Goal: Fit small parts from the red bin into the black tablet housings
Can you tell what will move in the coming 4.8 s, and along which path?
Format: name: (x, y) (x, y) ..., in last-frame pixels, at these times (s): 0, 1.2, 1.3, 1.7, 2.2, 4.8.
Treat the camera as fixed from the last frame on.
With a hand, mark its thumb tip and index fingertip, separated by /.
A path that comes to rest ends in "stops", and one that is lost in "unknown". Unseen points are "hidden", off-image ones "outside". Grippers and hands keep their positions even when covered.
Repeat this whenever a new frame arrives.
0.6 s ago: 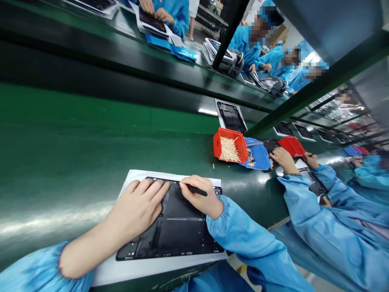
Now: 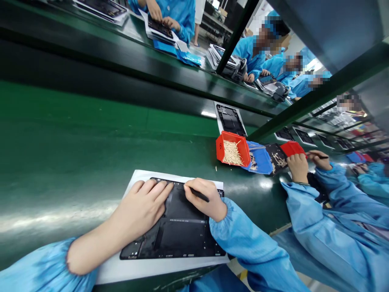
black tweezers: (198, 194) (186, 189) (186, 188) (189, 188) (191, 190) (246, 154)
left hand: (162, 198)/(171, 187) (166, 181)/(164, 181) (164, 181)/(167, 181) (162, 181)/(167, 183) (167, 180)/(167, 180) unknown
right hand: (187, 188)/(183, 191) (174, 186)/(171, 188) (174, 186)/(171, 187) (176, 185)/(174, 188) (173, 189)/(170, 192) (247, 148)/(249, 147)

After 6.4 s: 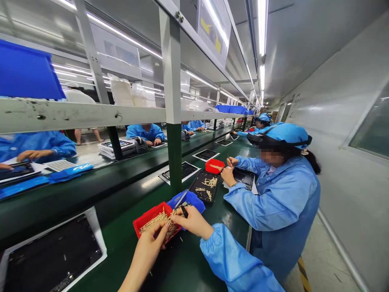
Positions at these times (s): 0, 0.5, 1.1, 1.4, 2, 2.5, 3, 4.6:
black tweezers: (184, 211) (184, 211) (185, 211) (183, 215) (182, 221) (180, 226) (180, 227) (177, 232)
small beige stick part: (171, 217) (167, 215) (170, 216) (171, 219) (170, 222) (170, 222) (170, 224) (169, 227)
left hand: (173, 223)/(172, 226) (168, 222)/(167, 225) (171, 222)/(171, 226) (170, 223)/(171, 222) (166, 223)/(166, 224) (167, 227)/(171, 222) (168, 228)/(173, 224) (170, 228)/(171, 234)

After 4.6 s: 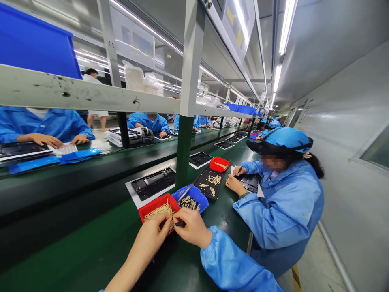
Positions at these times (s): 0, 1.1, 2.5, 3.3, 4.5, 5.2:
black tweezers: (179, 224) (167, 247) (173, 252) (176, 233) outside outside
black tablet housing on white sheet: (156, 183) (156, 183) (156, 183) (109, 210) hidden hidden
left hand: (174, 219)/(174, 225) outside (123, 260)/(129, 249) (110, 233)/(110, 223) unknown
right hand: (176, 222)/(172, 223) (149, 248)/(147, 256) (154, 253)/(153, 259) (161, 233)/(162, 240) outside outside

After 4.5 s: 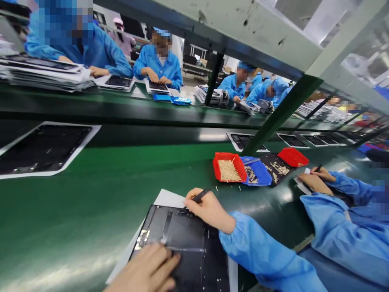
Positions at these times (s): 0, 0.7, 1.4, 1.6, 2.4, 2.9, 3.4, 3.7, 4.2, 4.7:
black tweezers: (198, 197) (181, 205) (181, 207) (181, 207) (180, 208) (188, 200) stops
right hand: (184, 201)/(186, 204) (168, 206)/(166, 209) (167, 207)/(165, 210) (168, 207)/(165, 210) (168, 206)/(166, 210) (176, 199)/(176, 206) stops

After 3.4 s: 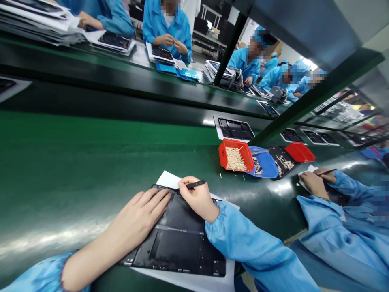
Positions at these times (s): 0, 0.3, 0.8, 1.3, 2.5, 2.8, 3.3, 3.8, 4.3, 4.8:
black tweezers: (192, 185) (193, 185) (192, 184) (192, 183) (191, 192) (191, 193) (195, 186) (196, 187) (195, 190) (195, 195)
left hand: (157, 209)/(169, 196) (161, 208)/(169, 195) (163, 206)/(172, 192) (161, 206)/(173, 193) (164, 205)/(174, 192) stops
right hand: (179, 184)/(178, 187) (179, 184)/(177, 186) (180, 183)/(177, 187) (180, 182)/(177, 186) (181, 187)/(175, 190) (181, 188)/(175, 192) (184, 184)/(180, 189) (185, 184)/(181, 187) (185, 187)/(179, 189) (184, 190)/(179, 191)

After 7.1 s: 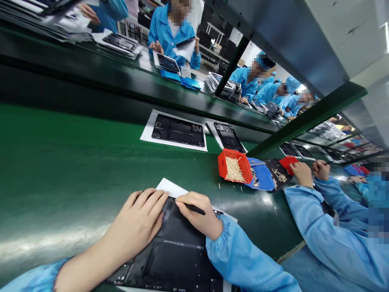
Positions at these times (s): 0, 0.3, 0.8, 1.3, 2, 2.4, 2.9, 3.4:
black tweezers: (193, 208) (193, 209) (183, 207) (188, 205) (190, 205) (188, 205) (188, 204) (217, 200)
left hand: (162, 210)/(169, 196) (162, 211)/(168, 195) (165, 199)/(168, 195) (164, 198)/(167, 196) (166, 197)/(166, 196) (168, 197)/(167, 197) (168, 196)/(167, 197) (163, 195)/(174, 188)
right hand: (178, 204)/(173, 206) (178, 205)/(174, 207) (172, 203)/(168, 205) (174, 201)/(171, 204) (175, 201)/(172, 203) (175, 202)/(171, 204) (174, 201)/(171, 203) (201, 198)/(192, 196)

